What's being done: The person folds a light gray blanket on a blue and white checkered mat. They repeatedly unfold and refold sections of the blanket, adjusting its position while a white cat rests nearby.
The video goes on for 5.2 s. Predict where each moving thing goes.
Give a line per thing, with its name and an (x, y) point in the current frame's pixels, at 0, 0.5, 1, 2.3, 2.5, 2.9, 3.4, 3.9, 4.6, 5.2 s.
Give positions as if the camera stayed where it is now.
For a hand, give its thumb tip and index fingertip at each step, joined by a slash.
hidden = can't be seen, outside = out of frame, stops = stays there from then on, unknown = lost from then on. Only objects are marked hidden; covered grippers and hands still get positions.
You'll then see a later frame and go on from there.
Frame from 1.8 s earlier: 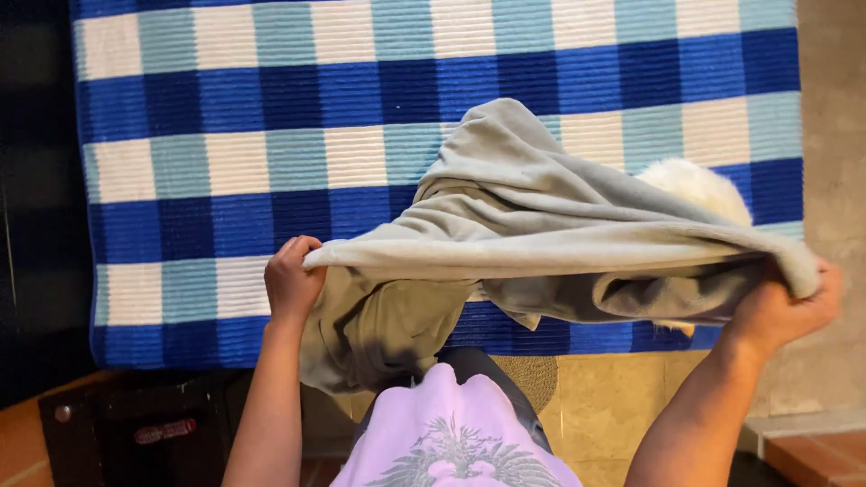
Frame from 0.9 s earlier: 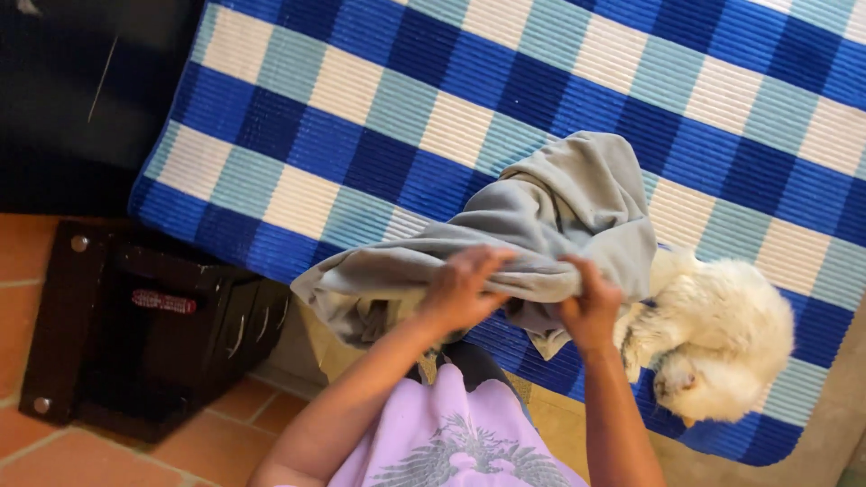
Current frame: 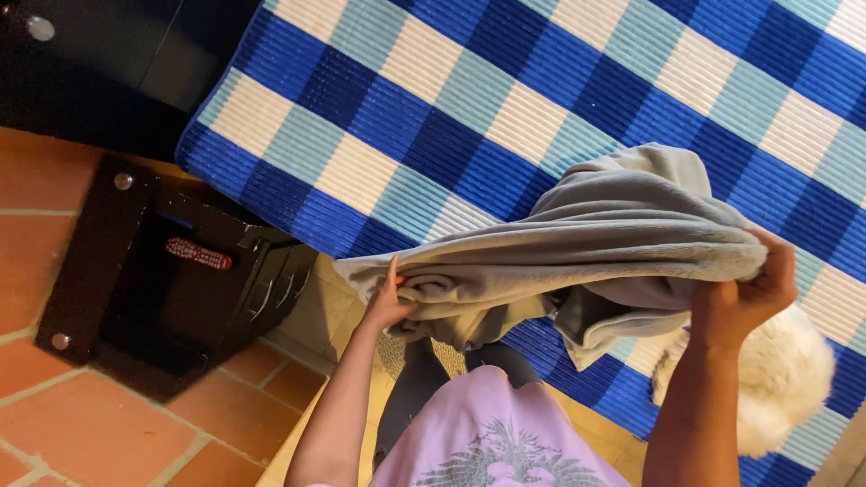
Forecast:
light gray fleece blanket: (582, 243) (582, 242) (582, 245) (504, 129) (503, 131) (502, 154) (529, 192) (507, 208) (532, 205) (580, 202)
left hand: (412, 303)/(395, 253) (416, 279)/(406, 235) (370, 283)/(367, 269) (454, 184)/(473, 182) (445, 191)/(466, 199) (474, 222)/(469, 216) (551, 271)/(549, 256) (546, 344)/(558, 313) (482, 337)/(506, 286) (487, 315)/(521, 290)
right hand: (723, 247)/(736, 240) (713, 262)/(728, 250) (705, 254)/(714, 236) (488, 170)/(504, 133) (465, 210)/(473, 177) (442, 310)/(430, 309) (805, 417)/(818, 420) (670, 394)/(651, 371) (517, 330)/(513, 311) (541, 327)/(553, 288)

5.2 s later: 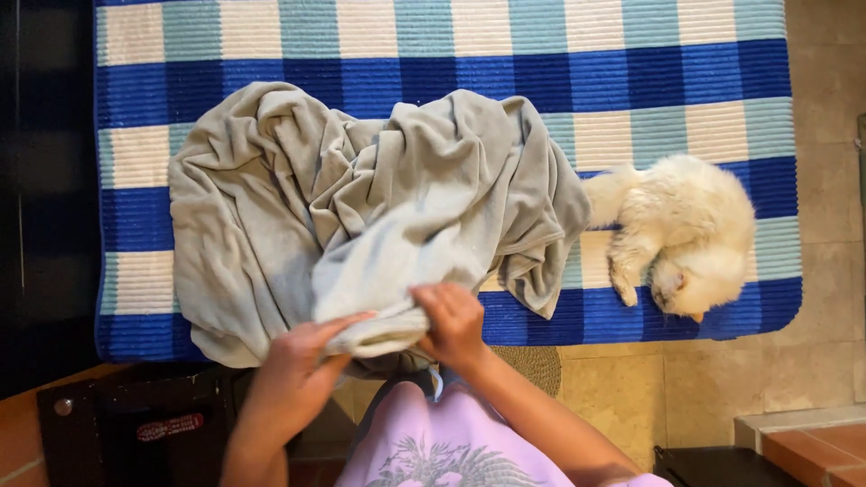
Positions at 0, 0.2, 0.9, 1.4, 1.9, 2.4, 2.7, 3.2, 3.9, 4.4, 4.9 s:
light gray fleece blanket: (379, 216) (373, 224) (356, 225) (350, 223) (331, 231) (306, 234) (309, 243) (323, 242) (341, 256) (337, 269) (335, 308)
left hand: (356, 353)/(374, 315) (173, 321)/(186, 297) (182, 309)/(195, 297) (351, 269)/(378, 270) (192, 268)/(229, 255) (56, 293)/(93, 258) (290, 331)/(272, 317) (380, 363)/(397, 337) (317, 365)/(310, 339) (298, 409)/(299, 374) (160, 403)/(158, 403)
right hand: (408, 335)/(413, 292) (438, 232)/(457, 209) (430, 278)/(424, 270) (435, 285)/(429, 277) (514, 271)/(522, 265) (528, 285)/(528, 282) (411, 344)/(407, 338) (391, 361)/(389, 348) (410, 368)/(420, 359) (426, 372)/(429, 376) (444, 418)/(445, 426)

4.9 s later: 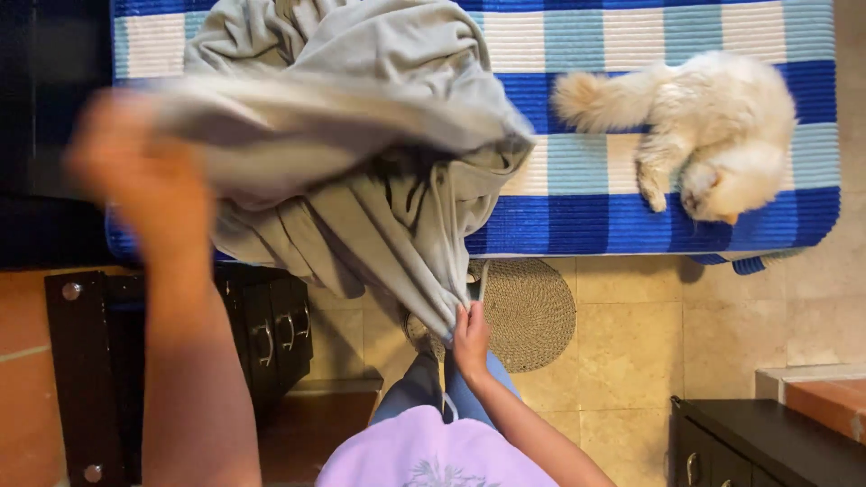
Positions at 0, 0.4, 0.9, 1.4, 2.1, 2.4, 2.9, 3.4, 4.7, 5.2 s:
light gray fleece blanket: (359, 135) (349, 157) (349, 174) (351, 137) (354, 155) (353, 158) (355, 168) (356, 178) (344, 193) (341, 200)
left hand: (177, 150)/(175, 137) (308, 294)/(297, 290) (299, 301)/(293, 297) (306, 287)/(300, 277) (346, 304)/(342, 294) (341, 299)/(337, 281) (346, 316)/(343, 311) (406, 353)/(400, 337) (393, 340)/(389, 333) (393, 365)/(393, 353)
right hand: (463, 306)/(464, 315) (436, 323)/(441, 327) (468, 207)/(470, 221) (449, 135)/(463, 121) (450, 284)/(455, 276) (417, 295)/(428, 281) (426, 318)/(434, 311) (412, 306)/(407, 301) (389, 346)/(405, 323) (397, 324)/(416, 308)

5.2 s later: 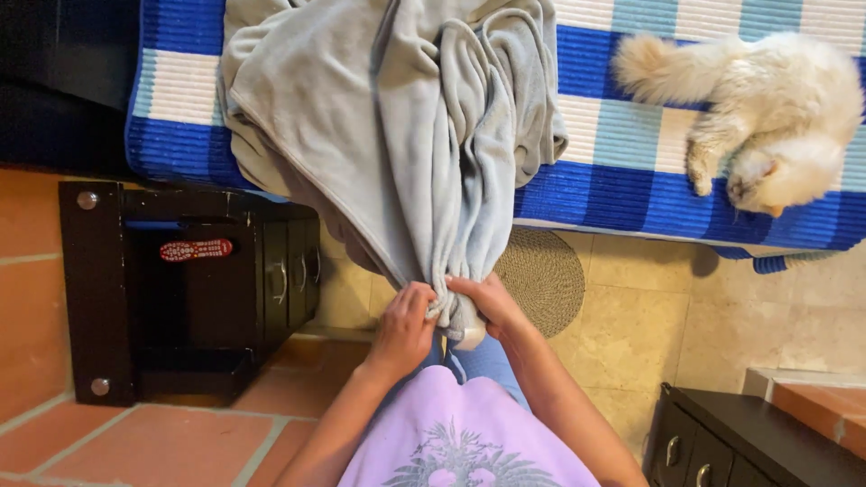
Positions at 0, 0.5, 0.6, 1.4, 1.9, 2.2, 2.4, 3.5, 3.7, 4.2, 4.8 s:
light gray fleece blanket: (392, 135) (389, 137) (389, 137) (396, 119) (395, 113) (393, 109) (391, 104) (381, 108) (385, 108) (392, 103) (397, 108)
left hand: (429, 314)/(431, 301) (431, 309)/(423, 291) (430, 315)/(428, 291) (397, 244)/(376, 237) (441, 288)/(436, 268) (427, 303)/(438, 279) (424, 306)/(440, 281) (441, 275)/(458, 244) (446, 262)/(460, 237) (483, 240)/(489, 214) (416, 285)/(422, 257)
right hand: (438, 273)/(452, 261) (442, 278)/(451, 274) (444, 281)/(455, 277) (521, 275)/(524, 258) (448, 293)/(458, 287) (444, 297)/(454, 291) (454, 283)/(458, 285) (452, 267)/(474, 257) (411, 305)/(440, 275) (371, 353)/(394, 349) (515, 308)/(533, 291)

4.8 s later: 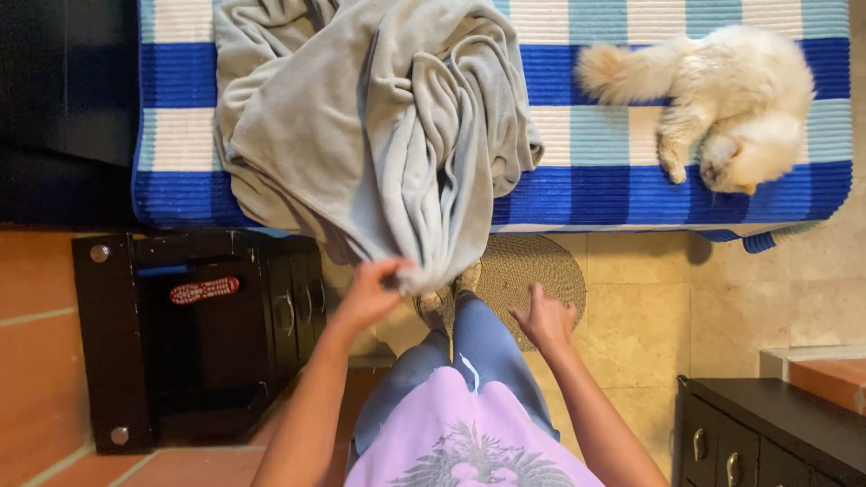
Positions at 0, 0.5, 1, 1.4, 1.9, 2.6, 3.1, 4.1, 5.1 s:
light gray fleece blanket: (379, 133) (372, 143) (367, 146) (349, 86) (340, 86) (328, 99) (322, 89) (310, 76) (301, 55)
left hand: (414, 294)/(416, 267) (358, 352)/(360, 338) (148, 326)/(99, 308) (76, 137)/(34, 127) (69, 127)/(12, 116) (36, 244)/outside (10, 237)/outside outside (209, 247)/(195, 240)
right hand: (512, 310)/(528, 292) (446, 281)/(430, 263) (461, 283)/(460, 278) (407, 243)/(406, 219) (399, 236)/(404, 229) (405, 187)/(399, 167) (405, 195)/(398, 181) (417, 184)/(407, 166) (495, 47)/(516, 18)

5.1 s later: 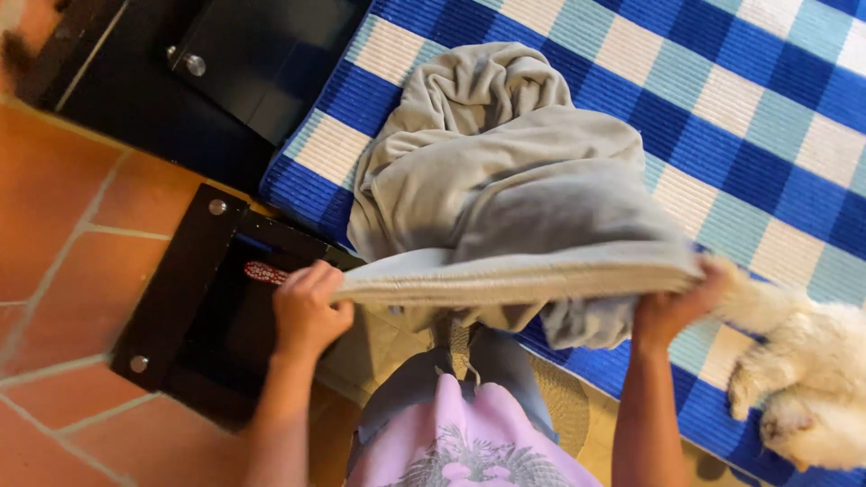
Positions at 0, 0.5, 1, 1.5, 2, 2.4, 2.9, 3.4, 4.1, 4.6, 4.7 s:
light gray fleece blanket: (501, 196) (516, 200) (502, 187) (505, 177) (509, 172) (518, 175) (519, 184) (525, 188) (532, 187) (532, 177) (530, 176)
left hand: (337, 300)/(332, 292) (328, 287)/(334, 268) (269, 260)/(281, 244) (254, 227)/(262, 214) (488, 270)/(493, 234) (494, 272)/(481, 259) (436, 232)/(433, 203) (378, 222)/(378, 211) (440, 239)/(432, 227) (459, 246)/(454, 236) (458, 254)/(453, 245)
right hand: (662, 271)/(694, 260) (741, 271)/(754, 258) (634, 277)/(634, 264) (601, 237)/(617, 227) (491, 264)/(500, 258) (508, 266)/(517, 245) (576, 293)/(584, 281) (634, 321)/(636, 306) (663, 335)/(677, 332) (532, 256)/(534, 248) (548, 251)/(559, 249)

